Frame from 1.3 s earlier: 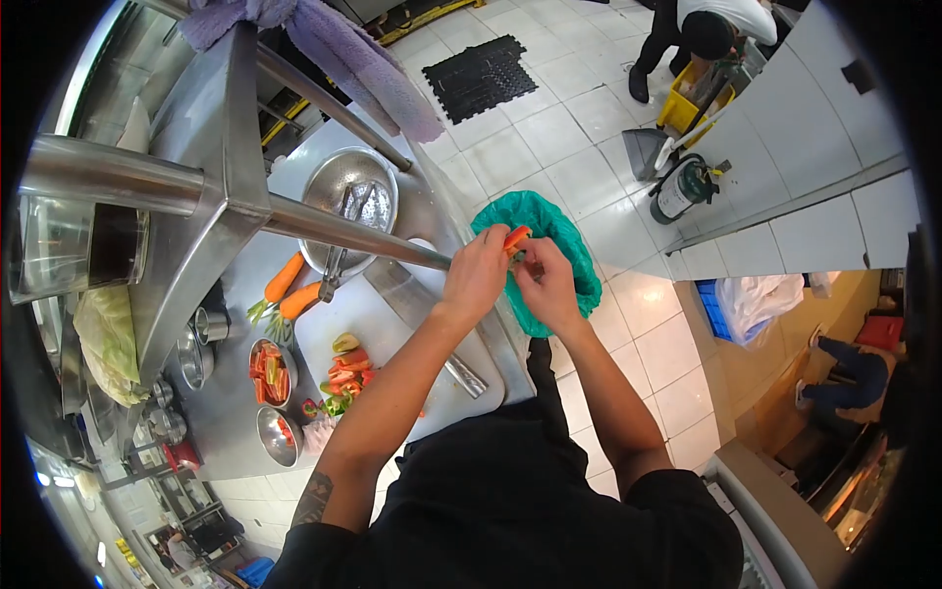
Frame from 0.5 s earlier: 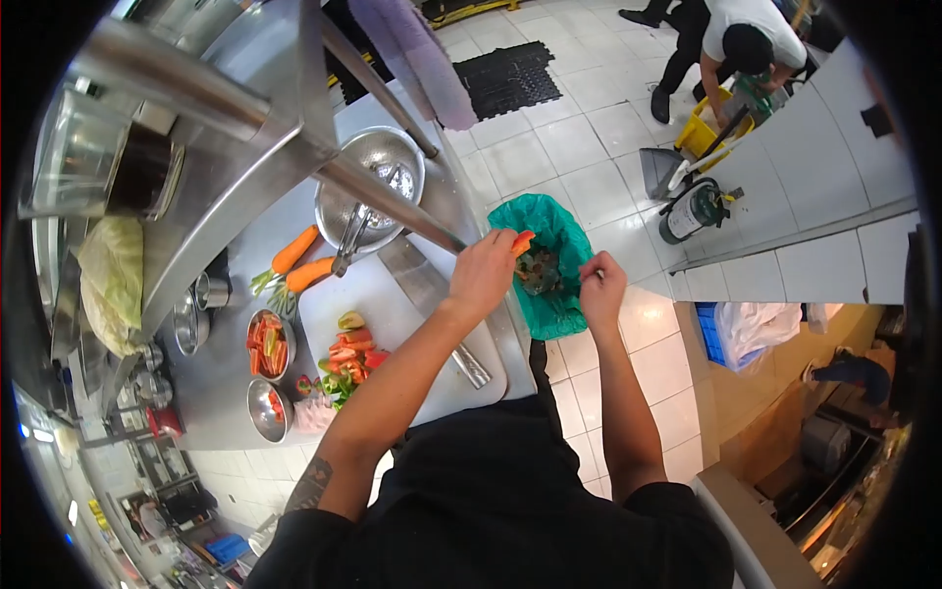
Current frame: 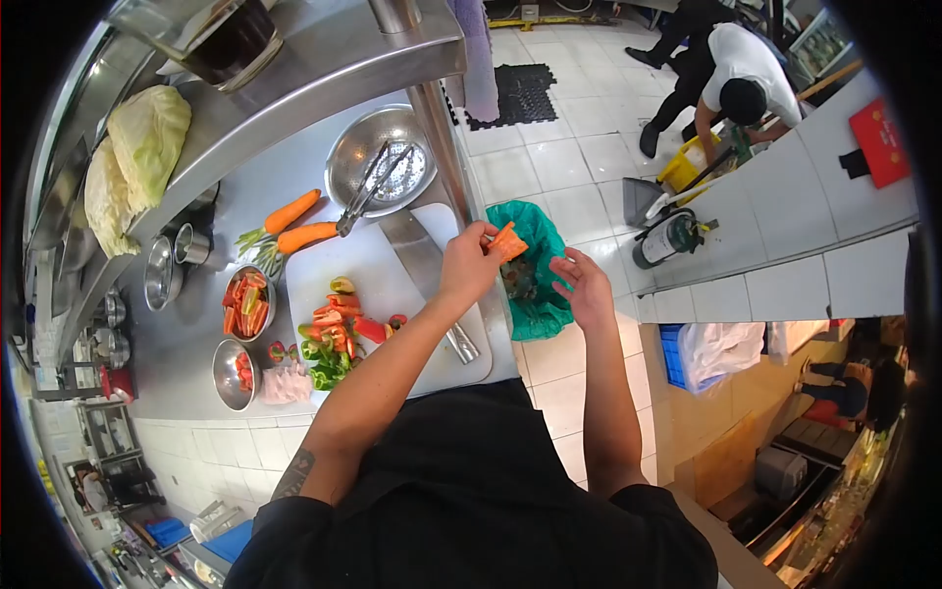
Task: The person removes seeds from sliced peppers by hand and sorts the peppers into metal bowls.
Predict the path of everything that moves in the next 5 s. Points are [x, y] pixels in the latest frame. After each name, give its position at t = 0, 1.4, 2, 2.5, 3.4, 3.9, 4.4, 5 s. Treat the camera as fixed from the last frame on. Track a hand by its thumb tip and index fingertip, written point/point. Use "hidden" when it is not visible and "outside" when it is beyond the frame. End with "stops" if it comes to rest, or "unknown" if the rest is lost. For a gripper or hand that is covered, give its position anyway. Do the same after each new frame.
red-orange pepper piece: [508, 244] [368, 273] hidden hidden hidden hidden hidden hidden
yellow-green pepper piece: hidden hidden [289, 339] [307, 335] [488, 266] [509, 258] [516, 274] [382, 265]
left hand: [496, 250]/[495, 236] [356, 283]/[355, 272] [263, 334]/[261, 324] [301, 349]/[298, 340] [479, 263]/[482, 252] [503, 257]/[504, 246] [511, 269]/[516, 251] [361, 283]/[366, 265]
right hand: [574, 255]/[567, 250] [555, 305]/[556, 295] [526, 306]/[536, 266] [511, 321]/[528, 291] [501, 276]/[503, 261] [511, 262]/[514, 253] [541, 262]/[537, 245] [564, 302]/[565, 278]

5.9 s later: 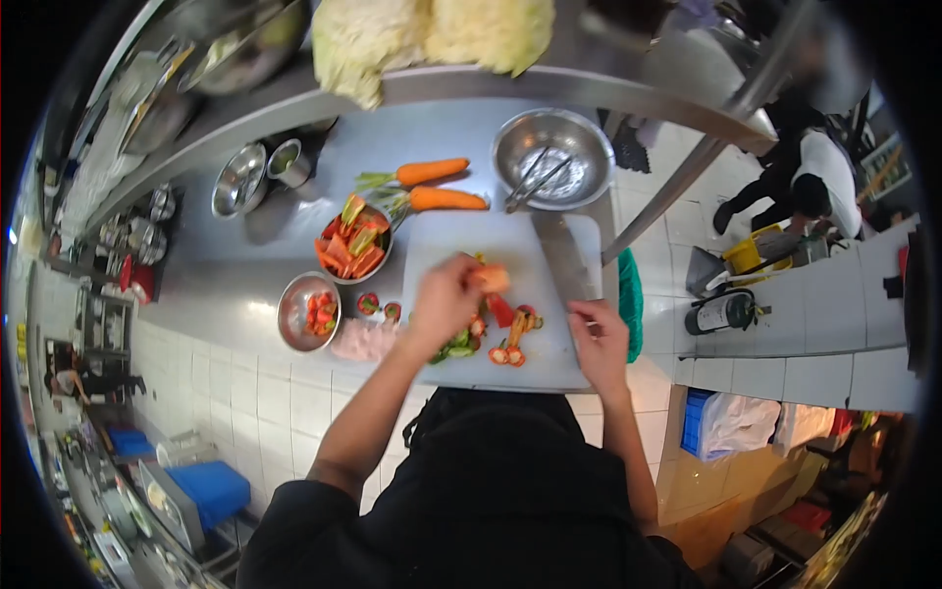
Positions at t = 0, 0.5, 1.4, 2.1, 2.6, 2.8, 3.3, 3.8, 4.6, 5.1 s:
red pepper piece: [490, 278] [654, 296] hidden [652, 265] [655, 270] [657, 274] [647, 290] hidden hidden [319, 228]
left hand: [478, 282]/[476, 272] [644, 288]/[638, 289] [656, 304]/[647, 302] [642, 269]/[640, 265] [647, 264]/[645, 259] [647, 269]/[642, 267] [654, 284]/[649, 281] [665, 298]/[664, 287] [651, 316]/[650, 303] [321, 234]/[316, 230]
right hand: [576, 320]/[577, 302] [652, 298]/[656, 280] [645, 294]/[650, 294] [651, 288]/[654, 276] [656, 308]/[654, 297] [665, 288]/[668, 274] [645, 304]/[645, 293] [659, 305]/[667, 303] [649, 317]/[655, 307] [644, 323]/[647, 315]

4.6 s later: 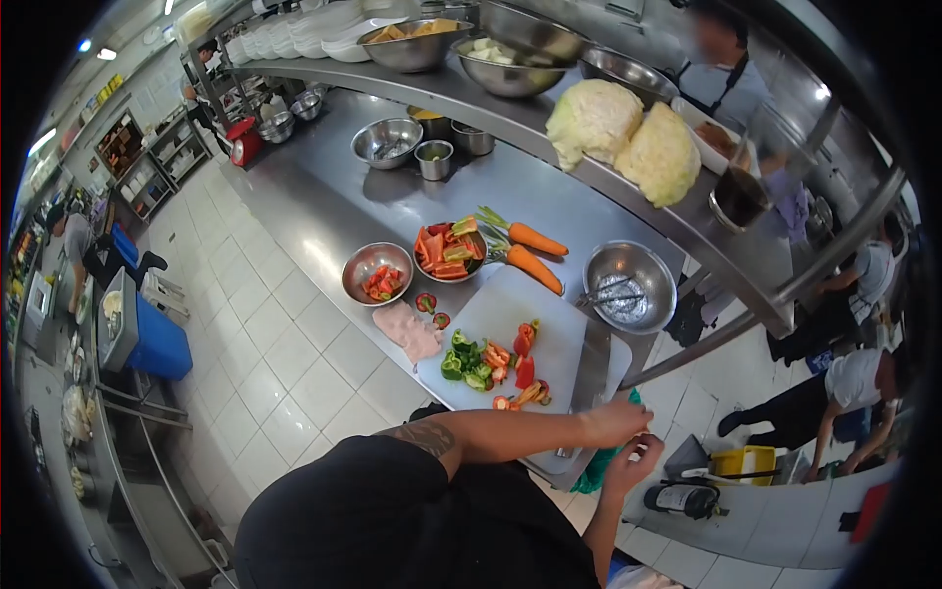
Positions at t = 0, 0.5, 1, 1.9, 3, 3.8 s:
red pepper piece: [496, 355] [496, 355] [519, 360] [569, 371] hidden hidden
red-orange pepper wedge: [523, 343] [523, 343] [523, 343] [523, 343] [523, 343] [554, 342]
left hand: [637, 439]/[641, 428] [441, 224]/[438, 218] [507, 352]/[515, 343] [561, 360]/[567, 356] [639, 432]/[653, 428] [543, 334]/[544, 328]
right hand: [634, 440]/[643, 435] [622, 454]/[627, 450] [627, 412]/[632, 409] [604, 425]/[612, 418] [641, 428]/[641, 424] [624, 428]/[625, 425]

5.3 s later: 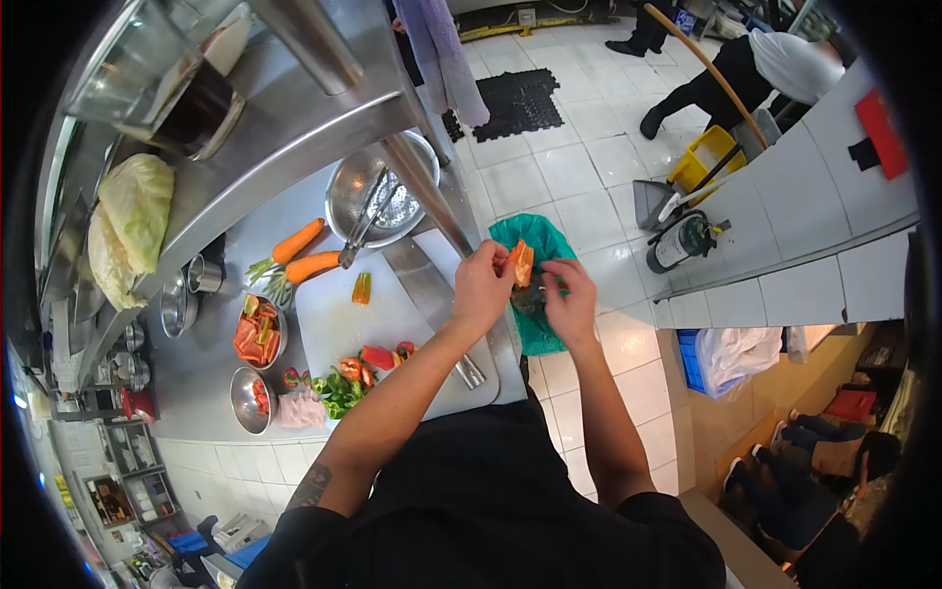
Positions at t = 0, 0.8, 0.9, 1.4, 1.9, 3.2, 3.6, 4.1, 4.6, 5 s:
red-orange pepper wedge: [521, 264] [522, 257] [526, 259] [524, 267] [426, 315] [429, 325] [408, 315] [363, 326] [352, 328] [238, 386]
steel cleaver: [428, 294] [428, 294] [428, 294] [428, 294] [443, 292] [505, 325] [502, 331] [462, 309] [422, 306] [426, 301]
left hand: [509, 264]/[502, 255] [510, 250]/[512, 234] [519, 261]/[518, 241] [509, 269]/[510, 261] [404, 318]/[403, 313] [407, 324]/[409, 315] [392, 325]/[394, 302] [347, 343]/[340, 306] [338, 344]/[332, 318] [234, 390]/[226, 390]
right hand: [549, 278]/[547, 267] [552, 285]/[557, 264] [537, 291]/[545, 261] [545, 307]/[577, 265] [464, 365]/[466, 332] [523, 379]/[526, 351] [531, 385]/[533, 359] [485, 374]/[489, 342] [447, 342]/[453, 332] [485, 316]/[479, 310]

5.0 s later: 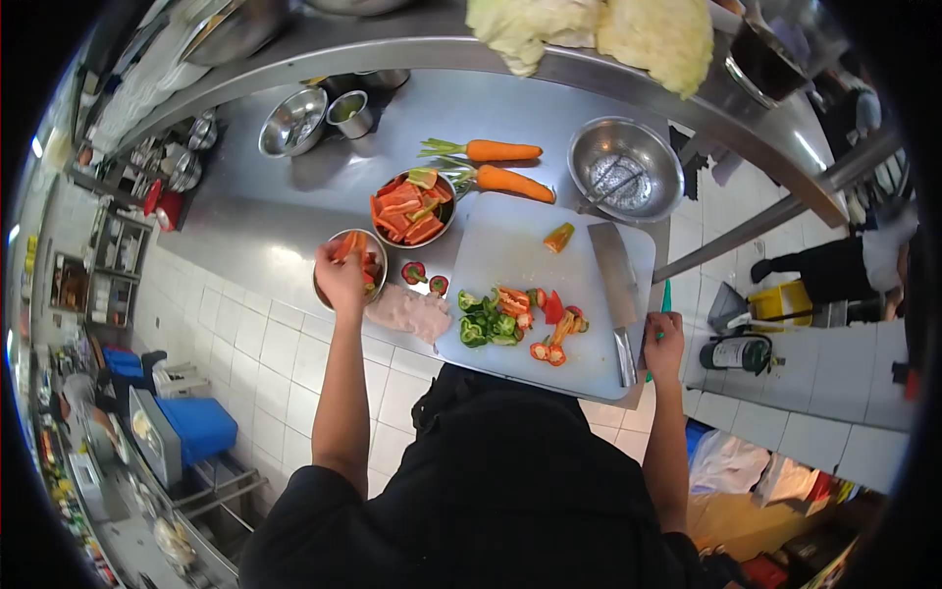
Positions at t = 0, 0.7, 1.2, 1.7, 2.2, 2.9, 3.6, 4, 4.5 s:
bright red pepper piece: [553, 306] [555, 314] [636, 305] [680, 318] [672, 308] [434, 197] hidden hidden hidden
yellow-orange pepper piece: [559, 237] [559, 237] [559, 237] [559, 237] [559, 237] [559, 237] [563, 234] [668, 324] [693, 326]
left hand: [353, 249]/[341, 244] [550, 309]/[575, 306] [644, 308]/[641, 304] [694, 307]/[696, 314] [687, 303]/[676, 307] [436, 212]/[429, 200] [563, 251]/[556, 230] [670, 328]/[677, 311] [697, 318]/[695, 315]
right hand: [655, 326]/[654, 318] [665, 323]/[666, 314] [660, 324]/[665, 308] [700, 328]/[706, 316] [700, 325]/[704, 310] [668, 346]/[668, 338] [668, 341]/[672, 333] [678, 342]/[683, 329] [709, 333]/[713, 320]

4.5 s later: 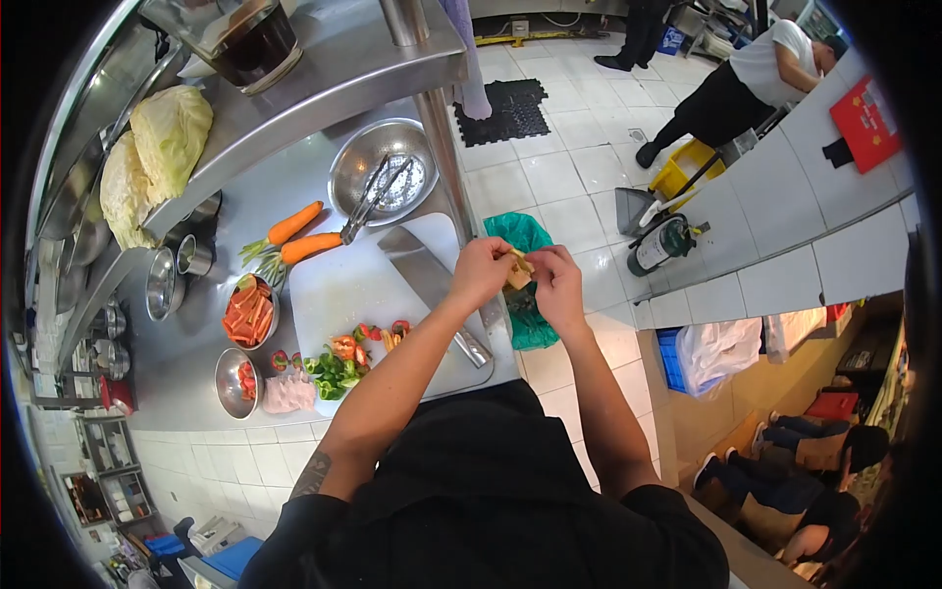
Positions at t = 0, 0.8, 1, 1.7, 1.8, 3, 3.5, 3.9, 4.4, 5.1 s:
yellow-orange pepper piece: [520, 269] [518, 232] [519, 229] hidden hidden [259, 321] stops
small red pepper piece: [343, 346] [343, 346] [343, 346] [343, 346] [343, 346] [345, 342] [456, 303] [498, 267] [511, 260] [525, 256]
left hand: [513, 261]/[514, 258] [505, 234]/[505, 217] [519, 238]/[519, 222] [531, 238]/[532, 236] [536, 251]/[537, 246] [334, 346]/[341, 337] [447, 299]/[449, 287] [484, 271]/[481, 260] [496, 261]/[492, 253] [509, 253]/[514, 242]
right hand: [535, 268]/[530, 252] [539, 272]/[535, 260] [548, 262]/[549, 245] [545, 252]/[553, 234] [536, 265]/[554, 242] [507, 305]/[507, 300] [469, 302]/[465, 293] [496, 289]/[492, 274] [511, 283]/[507, 273] [543, 265]/[554, 240]

